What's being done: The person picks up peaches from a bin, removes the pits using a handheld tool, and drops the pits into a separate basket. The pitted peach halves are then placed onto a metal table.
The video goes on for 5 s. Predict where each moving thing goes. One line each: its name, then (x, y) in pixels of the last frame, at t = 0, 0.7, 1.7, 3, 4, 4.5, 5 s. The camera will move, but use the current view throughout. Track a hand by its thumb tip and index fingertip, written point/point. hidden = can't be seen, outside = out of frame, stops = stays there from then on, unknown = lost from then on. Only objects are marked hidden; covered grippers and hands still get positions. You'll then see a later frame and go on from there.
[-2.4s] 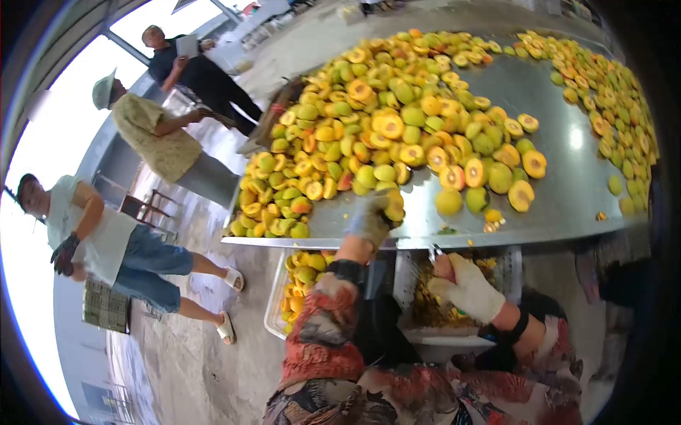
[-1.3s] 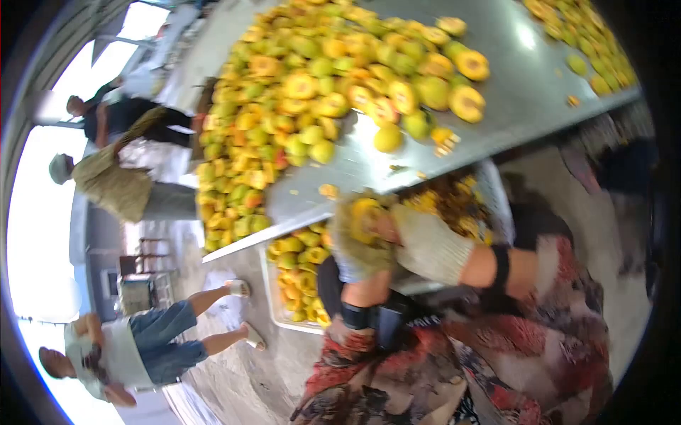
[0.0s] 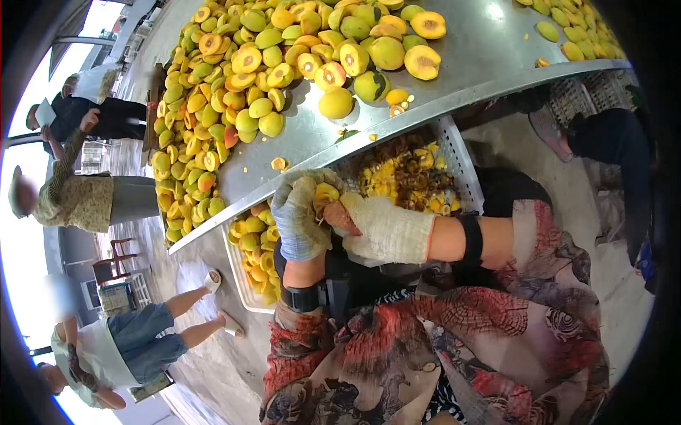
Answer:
green-handled pitting tool: (340, 217) (339, 227) (334, 249) (360, 202) (325, 188) (336, 205) (336, 201)
yellow peach half: (326, 197) hidden (303, 203) hidden hidden hidden hidden
yellow peach half: (261, 107) (261, 107) (261, 107) (272, 100) (306, 182) (321, 195) (318, 184)
left hand: (306, 183)/(317, 178) (325, 193)/(334, 191) (275, 186)/(296, 179) (275, 107)/(263, 96) (270, 164)/(300, 154) (295, 174)/(316, 167) (281, 176)/(306, 156)
right hand: (348, 242)/(340, 224) (344, 254)/(349, 234) (344, 273)/(341, 254) (379, 198)/(376, 192) (340, 196)/(339, 176) (349, 215)/(346, 196) (339, 221)/(339, 199)

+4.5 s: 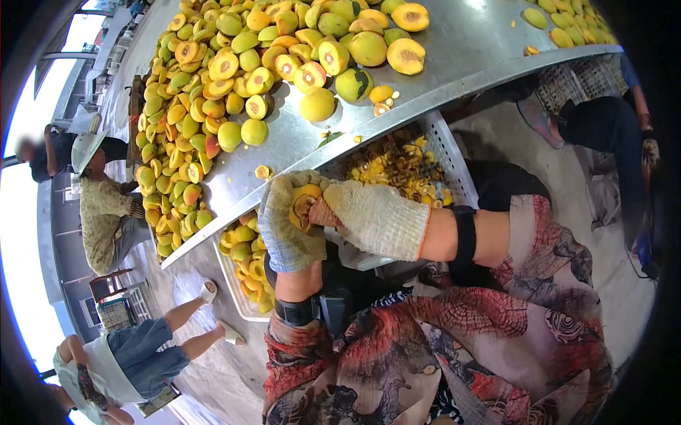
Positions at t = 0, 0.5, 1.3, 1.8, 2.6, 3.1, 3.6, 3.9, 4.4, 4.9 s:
green-handled pitting tool: (322, 214) (322, 210) (317, 226) (306, 225) (306, 256) (339, 232) (355, 231) (354, 236) stops
yellow peach half: (305, 206) (301, 196) (300, 213) (289, 206) (296, 210) (274, 214) hidden hidden hidden hidden
left hand: (276, 187)/(297, 177) (260, 192)/(286, 166) (298, 188)/(310, 188) (282, 185)/(294, 184) (294, 193)/(304, 190) (251, 195)/(266, 187) (213, 269)/(216, 264) (220, 275)/(221, 272) (223, 257)/(219, 255) (228, 255)/(226, 250)
right hand: (337, 223)/(332, 204) (327, 231)/(325, 208) (328, 258)/(329, 235) (315, 260)/(317, 242) (308, 285)/(310, 273) (346, 230)/(343, 215) (376, 234)/(359, 235) (363, 244)/(361, 236) (370, 237)/(362, 237) (368, 246)/(365, 237)

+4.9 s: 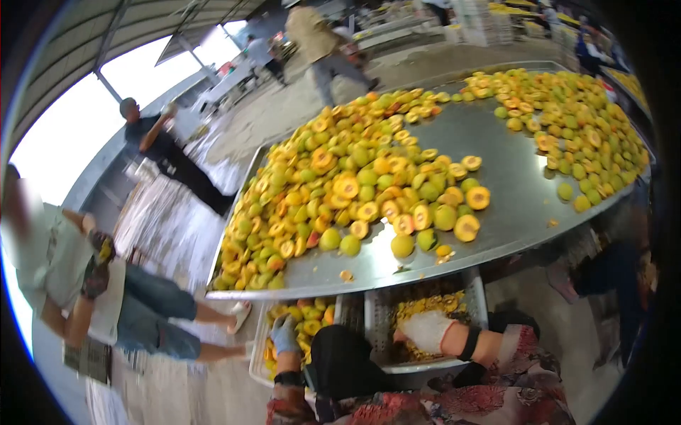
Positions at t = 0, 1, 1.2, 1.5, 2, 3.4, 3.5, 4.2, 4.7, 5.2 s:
green-handled pitting tool: (400, 335) (538, 110) (536, 125) (455, 206) (384, 270) (406, 262) (406, 261) (389, 275) (387, 282) (387, 293)
yellow peach half: hidden hidden hidden hidden hidden hidden (314, 231) (330, 245) (370, 275) (378, 284)
left hand: (291, 316)/(290, 312) (290, 312)/(286, 309) (287, 314)/(284, 311) (285, 312)/(282, 309) (274, 318)/(274, 312) (302, 236)/(296, 230) (323, 239)/(316, 222) (319, 248)/(326, 230) (353, 259)/(369, 257) (366, 271)/(376, 266)
right hand: (406, 340)/(404, 337) (532, 127)/(541, 122) (531, 144)/(534, 137) (445, 222)/(457, 211) (378, 286)/(387, 273) (395, 268)/(402, 264) (394, 274)/(403, 269) (379, 287)/(390, 282) (387, 293)/(392, 280) (384, 300)/(387, 292)

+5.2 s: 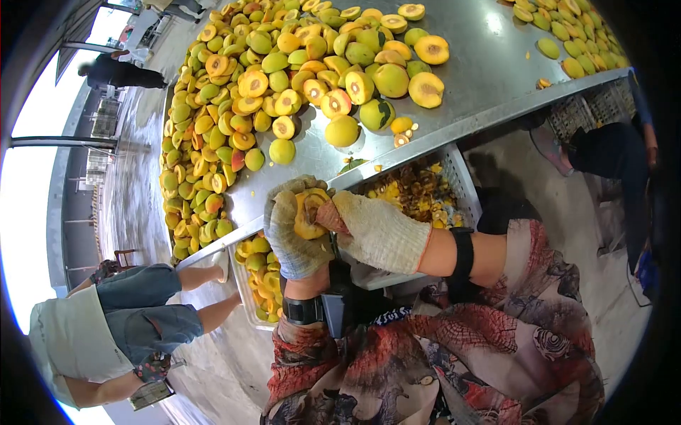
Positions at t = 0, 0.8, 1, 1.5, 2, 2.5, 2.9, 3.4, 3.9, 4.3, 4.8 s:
green-handled pitting tool: (330, 218) (333, 248) (335, 252) (335, 253) (335, 252) (336, 269) (336, 264) (332, 227) (355, 238) (359, 236) (345, 218)
yellow peach half: (310, 212) (326, 228) hidden hidden hidden hidden (321, 237) (309, 222) hidden hidden hidden
left hand: (282, 202)/(298, 185) (308, 226)/(317, 212) (319, 228)/(329, 219) (327, 222)/(327, 216) (325, 222)/(331, 218) (334, 228)/(338, 219) (318, 226)/(324, 220) (283, 206)/(295, 199) (238, 260)/(240, 255) (273, 171)/(248, 157) (266, 150)/(268, 141)
right hand: (328, 231)/(331, 214) (341, 273)/(339, 245) (340, 281)/(343, 259) (334, 277)/(333, 251) (340, 284)/(340, 264) (331, 299)/(342, 286) (337, 297)/(346, 288) (338, 229)/(346, 216) (369, 238)/(369, 233) (367, 235)/(374, 228) (357, 226)/(353, 222)

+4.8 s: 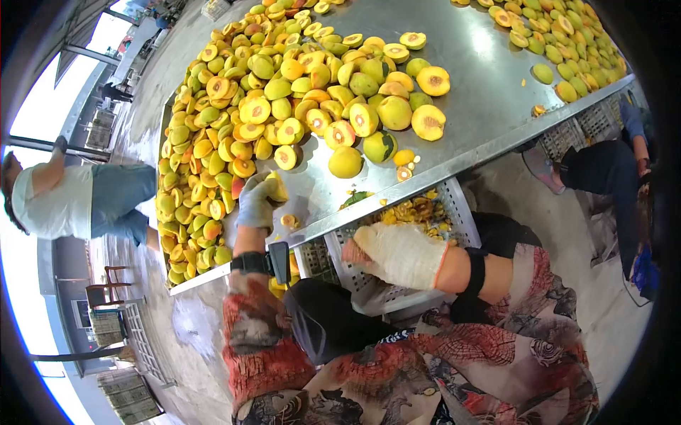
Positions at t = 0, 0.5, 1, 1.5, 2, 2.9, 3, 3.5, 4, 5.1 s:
green-handled pitting tool: (353, 253) (346, 252) (364, 254) (360, 250) (348, 264) (344, 265) (342, 263) (346, 265) (344, 270) (350, 284)
yellow-green peach half: (276, 188) (317, 248) (325, 251) (324, 252) (331, 260) (327, 262) (325, 262) (332, 266) (333, 265) (342, 267)
left hand: (270, 180)/(271, 171) (280, 244)/(304, 217) (303, 261)/(293, 216) (287, 258)/(298, 236) (306, 265)/(315, 237) (314, 263)/(317, 242) (304, 263)/(309, 242) (317, 270)/(320, 244) (315, 264)/(325, 245) (322, 259)/(328, 248)
right hand: (365, 260)/(361, 256) (351, 267)/(355, 249) (356, 289)/(355, 264) (357, 277)/(357, 246) (353, 276)/(354, 259) (346, 285)/(339, 263) (343, 278)/(340, 259) (349, 282)/(341, 262) (356, 295)/(337, 267) (347, 310)/(346, 289)

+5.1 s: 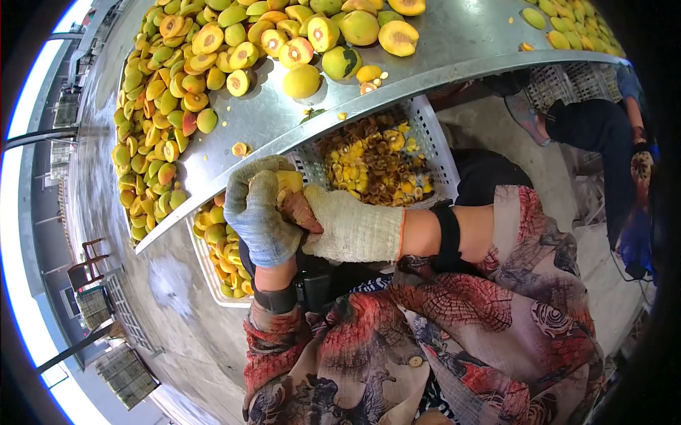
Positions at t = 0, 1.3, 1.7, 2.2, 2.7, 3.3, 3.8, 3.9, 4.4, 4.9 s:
green-handled pitting tool: (301, 211) (310, 232) (307, 234) (316, 234) (314, 222) (319, 227) (319, 237) (320, 237) (316, 217) (317, 221)
yellow-green peach half: (287, 186) (288, 195) (294, 203) (306, 203) (288, 198) (308, 201) (305, 215) (303, 214) (299, 196) (304, 201)
left hand: (261, 177)/(271, 165) (274, 183)/(277, 178) (266, 185)/(274, 182) (281, 183)/(285, 185) (261, 188)/(279, 167) (303, 187)/(312, 179) (303, 192)/(313, 184) (298, 194)/(310, 186) (282, 182)/(292, 174) (288, 182)/(295, 177)
right hand: (300, 244)/(297, 217) (310, 280)/(316, 265) (321, 286)/(321, 266) (327, 282)/(334, 266) (313, 266)/(315, 255) (325, 265)/(327, 239) (318, 273)/(328, 273) (319, 272)/(325, 273) (320, 250)/(318, 227) (319, 245)/(315, 227)

